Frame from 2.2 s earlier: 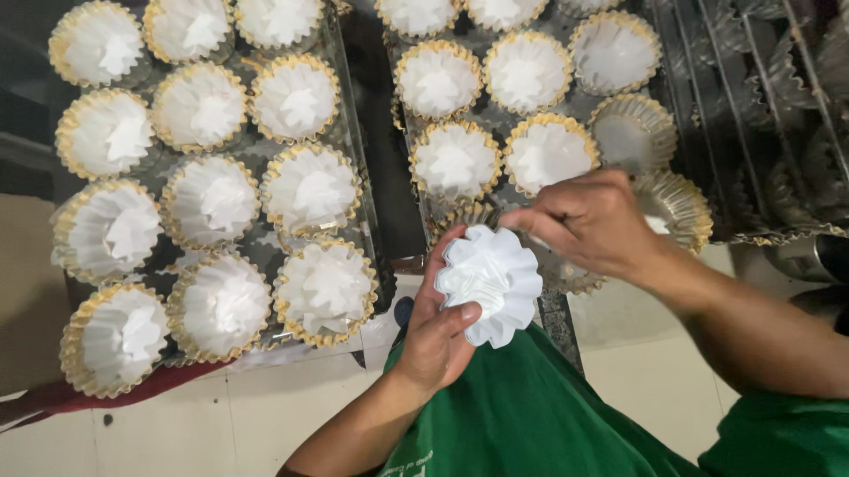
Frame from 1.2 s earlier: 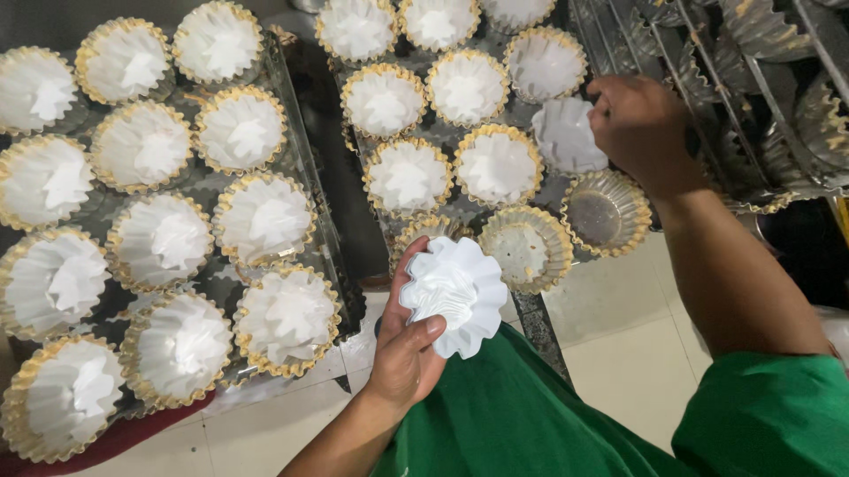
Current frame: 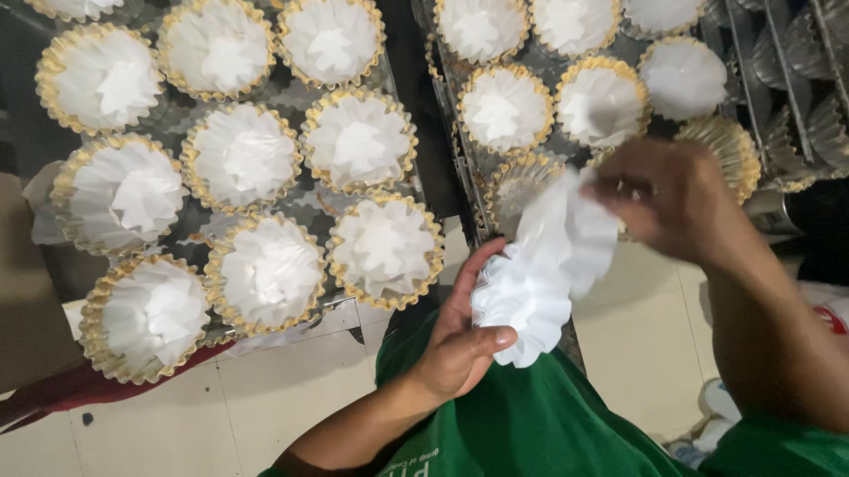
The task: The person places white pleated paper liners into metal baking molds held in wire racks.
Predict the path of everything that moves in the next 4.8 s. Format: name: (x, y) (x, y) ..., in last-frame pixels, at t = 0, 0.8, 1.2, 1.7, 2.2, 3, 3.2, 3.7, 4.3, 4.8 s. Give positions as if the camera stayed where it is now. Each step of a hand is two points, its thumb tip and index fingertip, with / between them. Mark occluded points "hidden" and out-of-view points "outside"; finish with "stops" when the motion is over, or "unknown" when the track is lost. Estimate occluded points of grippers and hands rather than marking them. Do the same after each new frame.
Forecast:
stack of white paper liners: (520, 305) (536, 292) (554, 297) (565, 303) (564, 314) (585, 305) (591, 305) (582, 342) (441, 351) (418, 346)
white pleated paper liner: (570, 232) (515, 207) stops
white pleated paper liner: hidden hidden (581, 282) (596, 296) (611, 203) (619, 204) stops
white pleated paper liner: hidden hidden hidden hidden hidden hidden (577, 281) (680, 171) (661, 166) (608, 181)
left hand: (507, 337)/(501, 243) (531, 329)/(513, 234) (541, 328)/(517, 238) (550, 333)/(529, 240) (551, 342)/(538, 255) (577, 337)/(557, 243) (580, 336)/(559, 244) (570, 352)/(569, 267) (437, 328)/(445, 311) (407, 320)/(405, 276)
right hand: (586, 196)/(591, 193) (555, 251)/(563, 235) (590, 254)/(592, 236) (610, 261)/(600, 241) (622, 172)/(638, 162) (609, 270)/(618, 256) (636, 261)/(629, 238) (743, 167)/(759, 140) (690, 217)/(703, 190) (658, 235)/(681, 182)

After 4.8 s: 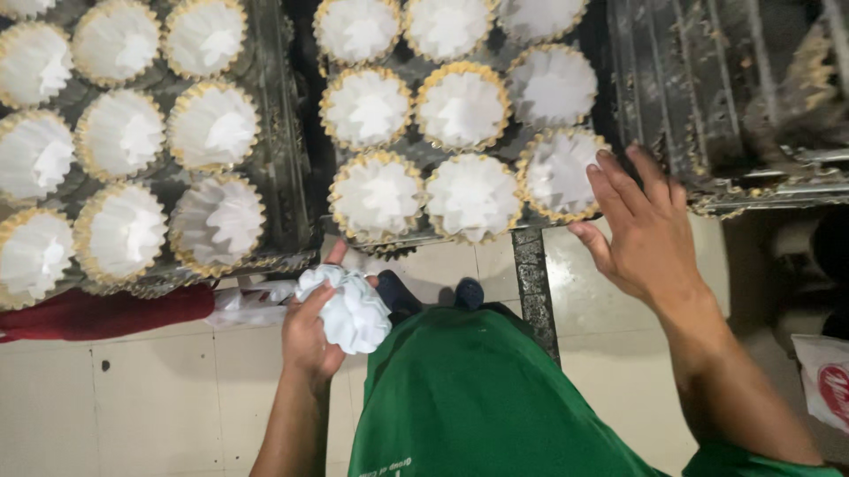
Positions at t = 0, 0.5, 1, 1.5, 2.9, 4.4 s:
stack of white paper liners: (345, 309) (358, 309) (387, 289) (263, 381) (348, 327) (374, 202)
metal tray of fluted molds: (455, 64) (455, 64) (507, 43) (383, 18) (15, 50) (15, 50)
white pleated paper liner: (550, 86) (550, 86) (620, 67) (535, 61) (110, 74) (110, 74)
white pleated paper liner: (377, 197) (377, 197) (427, 165) (325, 181) outside outside
white pleated paper liner: (472, 196) (472, 196) (531, 166) (465, 189) (29, 206) (29, 206)
white pleated paper liner: (562, 172) (562, 172) (637, 143) (601, 165) (104, 167) (104, 167)
left hand: (333, 281)/(345, 244) (344, 285)/(352, 254) (369, 265)/(379, 223) (239, 348)/(243, 327) (296, 307)/(323, 279) (338, 198)/(359, 165)
right hand: (581, 220)/(601, 166) (614, 220)/(616, 212) (677, 185)/(682, 180) (664, 205)/(656, 185) (411, 172)/(406, 167) outside

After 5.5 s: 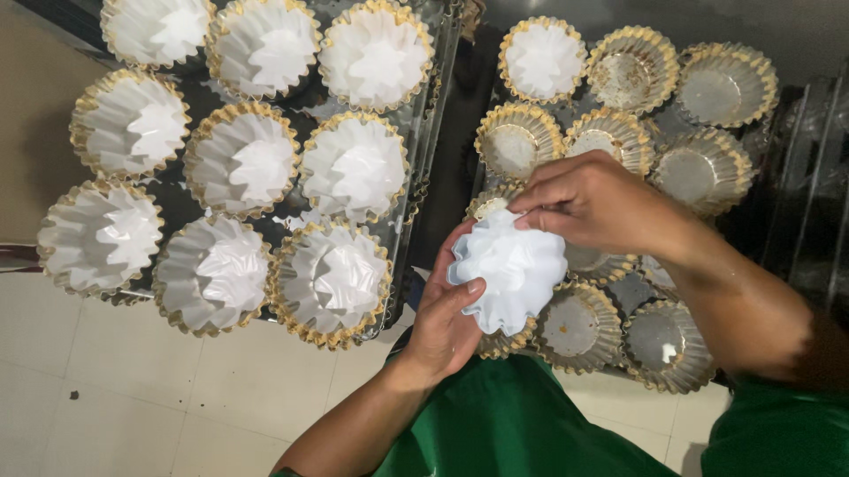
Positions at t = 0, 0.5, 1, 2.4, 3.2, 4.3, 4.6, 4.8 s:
stack of white paper liners: (504, 274) (500, 284) (496, 284) (493, 280) (500, 277) (490, 287) (494, 276) (501, 274)
white pleated paper liner: (517, 262) (644, 46) (617, 66) (624, 63) stops
white pleated paper liner: hidden hidden hidden (691, 68) (711, 78) stops
right hand: (526, 229)/(511, 210) (657, 48)/(676, 42) (625, 76)/(651, 72) (730, 69)/(734, 75) (531, 217)/(531, 203) (524, 135)/(538, 125) (525, 163)/(522, 160) (518, 230)/(527, 220)

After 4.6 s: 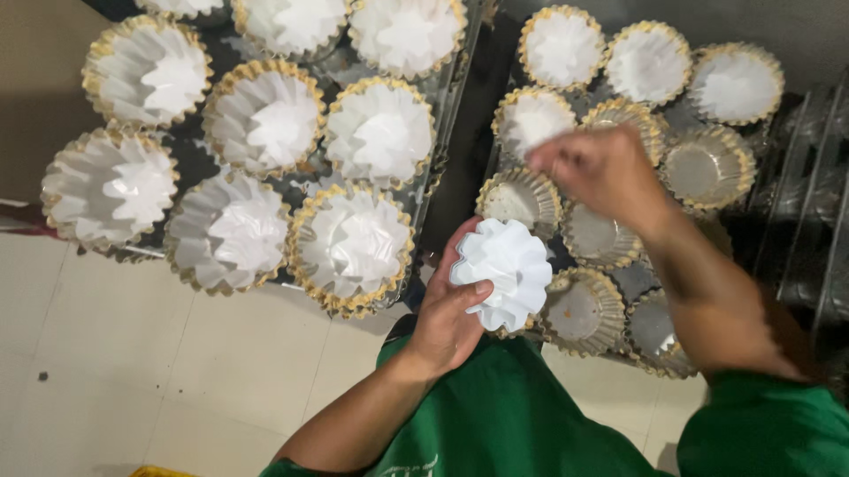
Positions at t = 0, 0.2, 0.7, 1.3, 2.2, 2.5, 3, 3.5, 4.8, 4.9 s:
stack of white paper liners: (501, 274) (508, 273) (517, 277) (521, 277) (550, 279) (544, 276) (538, 274) (523, 285) (502, 336) (495, 350)
white pleated paper liner: hidden hidden (605, 153) (602, 130) (605, 148) stops
white pleated paper liner: hidden hidden hidden hidden (585, 274) (621, 228) (697, 156) (687, 175) stops
white pleated paper liner: hidden hidden hidden hidden hidden hidden hidden hidden (534, 249) (541, 210)
left hand: (487, 290)/(482, 223) (495, 289)/(486, 221) (503, 291)/(499, 223) (507, 289)/(504, 222) (530, 288)/(529, 221) (528, 287)/(531, 220) (521, 284)/(525, 220) (508, 298)/(506, 231) (449, 317)/(482, 275) (452, 333)/(485, 289)
right hand: (537, 161)/(534, 158) (527, 229)/(536, 219) (640, 139)/(648, 133) (596, 149)/(602, 140) (590, 242)/(586, 222) (676, 196)/(665, 182) (713, 166)/(732, 161) (561, 245)/(566, 230) (581, 217)/(585, 212) (565, 200)/(571, 201)

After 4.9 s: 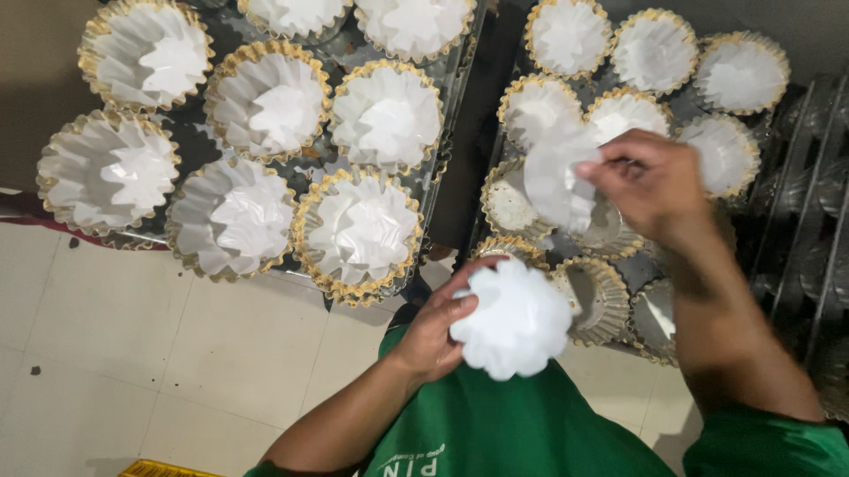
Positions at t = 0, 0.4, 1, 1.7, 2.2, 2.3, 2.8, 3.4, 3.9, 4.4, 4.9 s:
stack of white paper liners: (511, 318) (499, 314) (514, 289) (514, 295) (512, 292) (514, 295) (528, 300) (520, 300) (487, 313) (467, 328) (449, 340)
white pleated paper liner: (562, 179) (520, 189) (522, 169) stops
white pleated paper liner: hidden hidden (536, 281) (595, 190) (599, 195) (614, 192) stops
white pleated paper liner: hidden hidden hidden hidden hidden hidden (679, 233) (677, 227) (699, 209) stops
white pleated paper liner: hidden hidden hidden hidden hidden hidden hidden hidden (498, 315) (471, 336) (527, 221)
left hand: (469, 299)/(501, 259) (464, 306)/(492, 262) (486, 281)/(500, 236) (489, 287)/(506, 242) (490, 289)/(503, 240) (492, 289)/(506, 240) (510, 295)/(528, 246) (502, 297)/(515, 246) (464, 318)/(471, 259) (433, 335)/(444, 278) (426, 340)/(445, 285)
right hand: (585, 173)/(590, 174) (544, 188)/(562, 183) (538, 260)/(545, 250) (605, 192)/(624, 194) (583, 200)/(592, 200) (557, 251)/(567, 240) (693, 216)/(702, 210) (669, 223)/(685, 214) (514, 275)/(523, 267) (513, 277)/(503, 259) (563, 189)/(571, 189)

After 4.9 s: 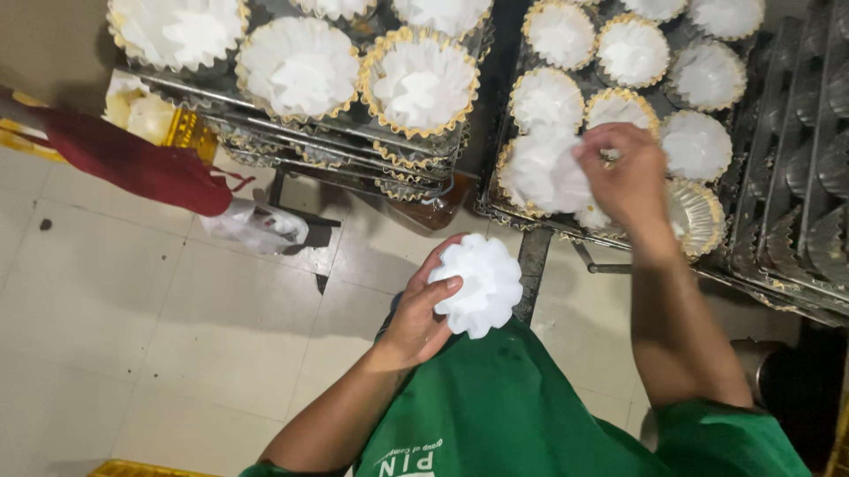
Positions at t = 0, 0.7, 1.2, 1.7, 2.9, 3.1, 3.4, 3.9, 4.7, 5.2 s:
stack of white paper liners: (475, 285) (506, 273) (529, 275) (530, 279) (537, 284) (533, 281) (528, 283) (527, 286) (523, 287) (534, 285)
white pleated paper liner: (550, 170) (568, 171) stops
white pleated paper liner: hidden hidden (551, 263) (575, 267) (597, 205) (594, 204) (603, 202) (598, 206) (606, 203) (621, 202)
left hand: (456, 281)/(468, 236) (489, 271)/(495, 226) (510, 269)/(516, 227) (508, 270)/(519, 228) (512, 276)/(527, 235) (509, 277)/(523, 236) (501, 277)/(515, 238) (500, 281)/(514, 241) (498, 283)/(511, 242) (513, 279)/(523, 237)
right hand: (577, 148)/(585, 149) (536, 237)/(545, 232) (586, 241)/(582, 230) (607, 231)/(607, 229) (610, 197)/(632, 190) (604, 201)/(626, 193) (624, 194)/(645, 184) (613, 199)/(628, 196) (616, 189)/(638, 183) (576, 260)/(581, 252)

